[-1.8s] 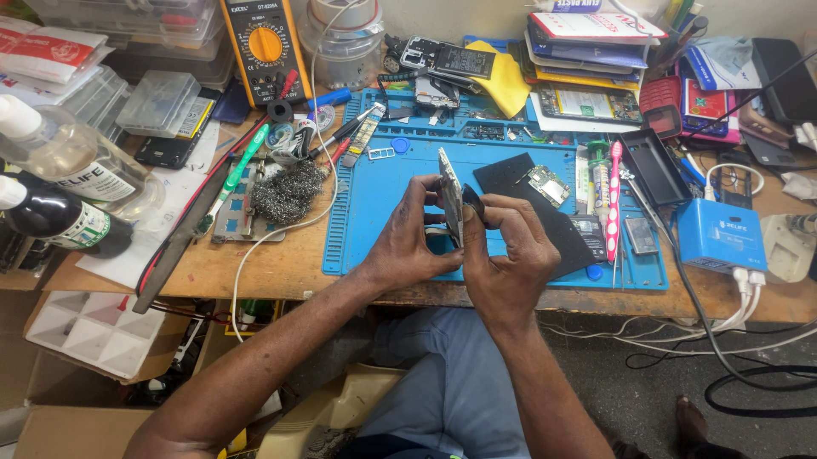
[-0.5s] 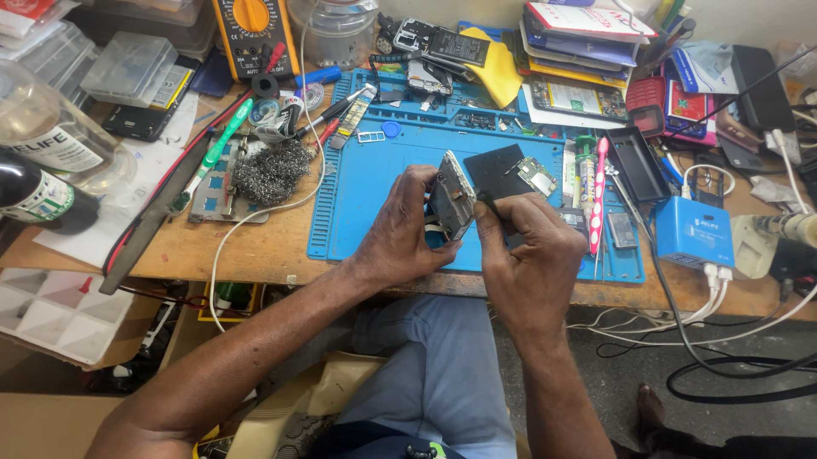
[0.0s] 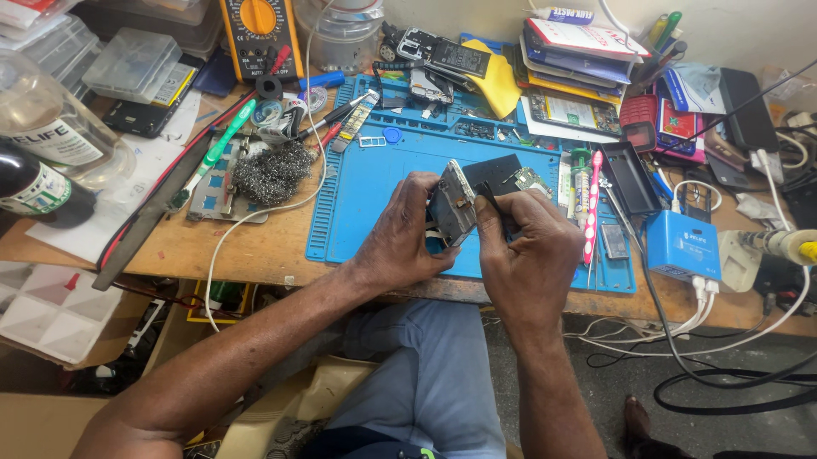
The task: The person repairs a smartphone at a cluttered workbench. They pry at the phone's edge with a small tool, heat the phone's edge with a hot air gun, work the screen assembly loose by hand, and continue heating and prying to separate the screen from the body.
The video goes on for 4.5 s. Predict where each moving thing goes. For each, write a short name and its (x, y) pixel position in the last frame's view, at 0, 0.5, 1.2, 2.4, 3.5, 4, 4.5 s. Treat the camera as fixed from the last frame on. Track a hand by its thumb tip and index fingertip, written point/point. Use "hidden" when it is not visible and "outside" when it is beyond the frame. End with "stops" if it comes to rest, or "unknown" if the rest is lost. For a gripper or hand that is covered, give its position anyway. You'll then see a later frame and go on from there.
white smartphone: (453, 204) (452, 202) (452, 194) (428, 214) stops
thin dark pry card: (485, 193) (479, 172) (473, 104) (466, 149) (474, 160) stops
left hand: (455, 246)/(442, 181) (456, 243)/(444, 180) (420, 217)/(475, 193) (405, 194)/(454, 207) (406, 202)/(452, 216) (406, 204)/(450, 219) (419, 197)/(455, 207)
right hand: (479, 201)/(492, 206) (477, 178)/(487, 188) (528, 124)/(524, 82) (471, 166)/(483, 155) (479, 178)/(493, 169) (481, 182)/(493, 171) (488, 183)/(492, 171)

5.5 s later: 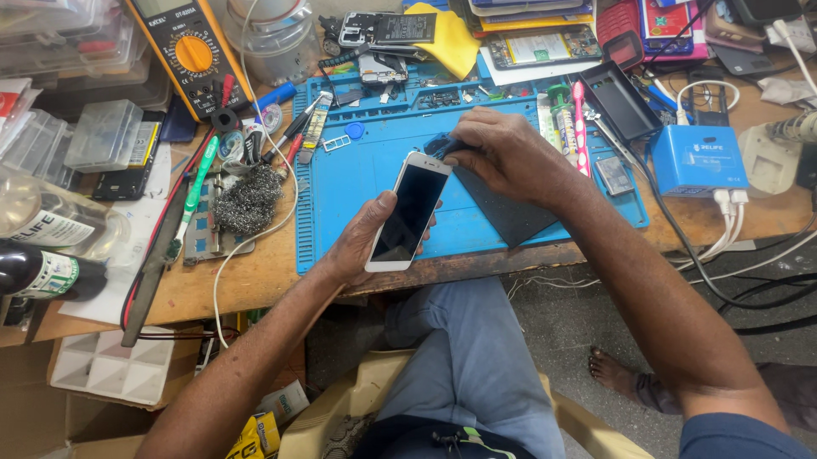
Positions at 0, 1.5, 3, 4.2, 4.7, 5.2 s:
white smartphone: (408, 212) (364, 178) (344, 168) (356, 184) (353, 185) (375, 207)
thin dark pry card: (440, 145) (409, 201) (455, 173) (409, 185) (408, 195) (414, 188)
left hand: (380, 193)/(428, 201) (347, 171)/(367, 155) (320, 187)/(352, 139) (330, 192)/(364, 142) (265, 149)/(353, 121) (321, 175)/(391, 167)
right hand: (453, 164)/(460, 154) (409, 241)/(400, 220) (458, 201)/(468, 164) (419, 203)/(417, 202) (411, 210)/(412, 206) (413, 202)/(417, 202)

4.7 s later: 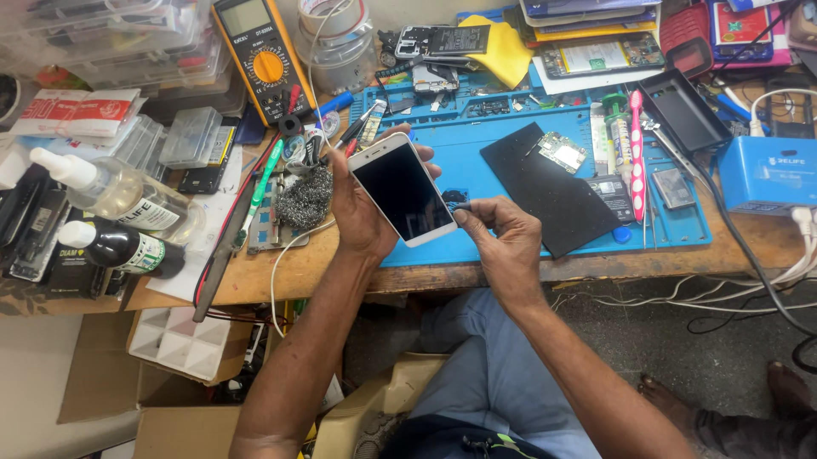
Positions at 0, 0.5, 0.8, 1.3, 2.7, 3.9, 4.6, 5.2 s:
white smartphone: (402, 189) (422, 210) (425, 213) (436, 214) (440, 214) stops
thin dark pry card: (454, 200) (460, 194) (464, 193) (480, 191) (487, 191) (488, 184) (489, 183) (478, 185)
left hand: (325, 152)/(406, 128) (374, 178)/(439, 173) (390, 188)/(448, 184) (408, 191)/(459, 188) (415, 194)/(464, 191) (419, 191)/(470, 189) (424, 189)/(473, 196) (425, 185)/(476, 191)
right hand: (456, 215)/(458, 211) (459, 207)/(463, 207) (463, 202)/(468, 200) (467, 200)/(472, 187) (475, 193)/(480, 191) (475, 181)/(481, 178) (481, 185)/(481, 177) (480, 184)/(474, 178)

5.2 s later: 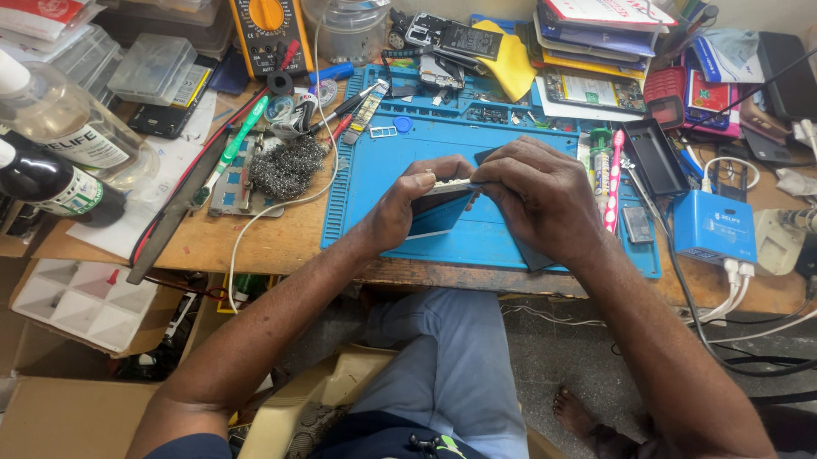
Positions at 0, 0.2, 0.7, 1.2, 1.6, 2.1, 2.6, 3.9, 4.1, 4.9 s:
white smartphone: (438, 209) (437, 207) (436, 204) (437, 206) (438, 205) (437, 200) (430, 196) (425, 169) (425, 172) (435, 169)
thin dark pry card: (480, 186) (479, 184) (478, 167) (483, 172) (483, 174) (471, 159) (475, 155) (394, 119) (391, 122) (408, 116)
left hand: (428, 175)/(470, 192) (428, 174)/(471, 190) (422, 163)/(468, 180) (424, 165)/(470, 183) (426, 165)/(470, 183) (421, 149)/(469, 163) (410, 144)/(437, 137) (442, 214)/(418, 149) (437, 209)/(417, 152) (445, 225)/(423, 149)
right hand: (481, 186)/(479, 178) (481, 183)/(479, 178) (482, 174)/(481, 162) (479, 178)/(481, 169) (483, 176)/(480, 169) (487, 166)/(483, 156) (476, 167)/(478, 161) (448, 230)/(471, 197) (448, 233)/(480, 190) (454, 228)/(450, 200)

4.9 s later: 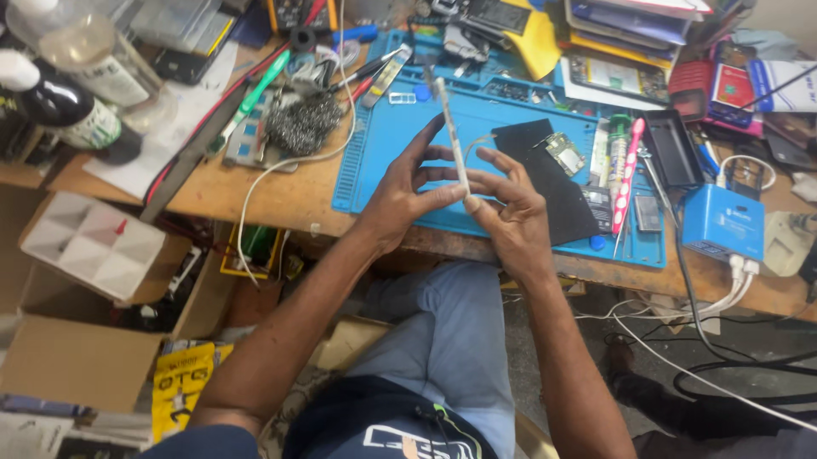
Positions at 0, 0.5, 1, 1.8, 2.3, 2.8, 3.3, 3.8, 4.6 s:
white smartphone: (453, 138) (455, 141) (458, 143) (454, 145) (457, 144) (459, 140) (450, 153) (437, 165) (454, 179)
thin dark pry card: (431, 80) (446, 66) (461, 73) (447, 68) (454, 67) (500, 90) (503, 144) (488, 178) (514, 188)
left hand: (459, 194)/(442, 118) (461, 184)/(433, 113) (469, 194)/(434, 116) (467, 197)/(433, 114) (469, 189)/(438, 115) (462, 193)/(438, 102) (417, 198)/(439, 126) (401, 196)/(437, 146) (408, 201)/(447, 165)
right hand: (467, 199)/(465, 172) (481, 208)/(472, 179) (479, 208)/(475, 183) (472, 207)/(474, 182) (476, 206)/(476, 180) (498, 179)/(502, 152) (495, 153)/(512, 111) (491, 187)/(485, 174) (525, 197)/(522, 190)

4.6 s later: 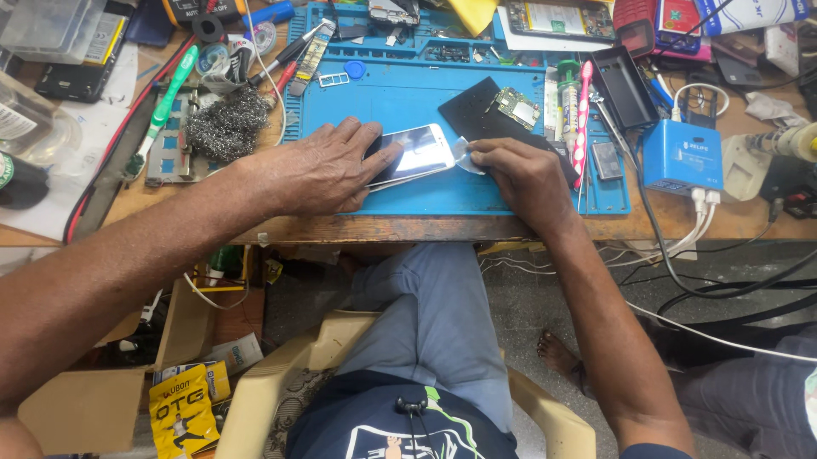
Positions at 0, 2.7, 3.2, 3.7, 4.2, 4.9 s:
white smartphone: (405, 156) (387, 158) (396, 154) (388, 172) (394, 171) (396, 167)
black hot air gun: hidden hidden (757, 417) (655, 282) (537, 176) (536, 162)
left hand: (361, 187)/(395, 142) (343, 198)/(372, 117) (356, 188)/(389, 116) (338, 198)/(382, 132) (340, 199)/(382, 137) (360, 179)/(396, 135)
right hand: (481, 163)/(476, 156) outside (653, 366)/(680, 337) (628, 297)/(640, 258) (504, 177)/(509, 166) (497, 158)/(506, 150)

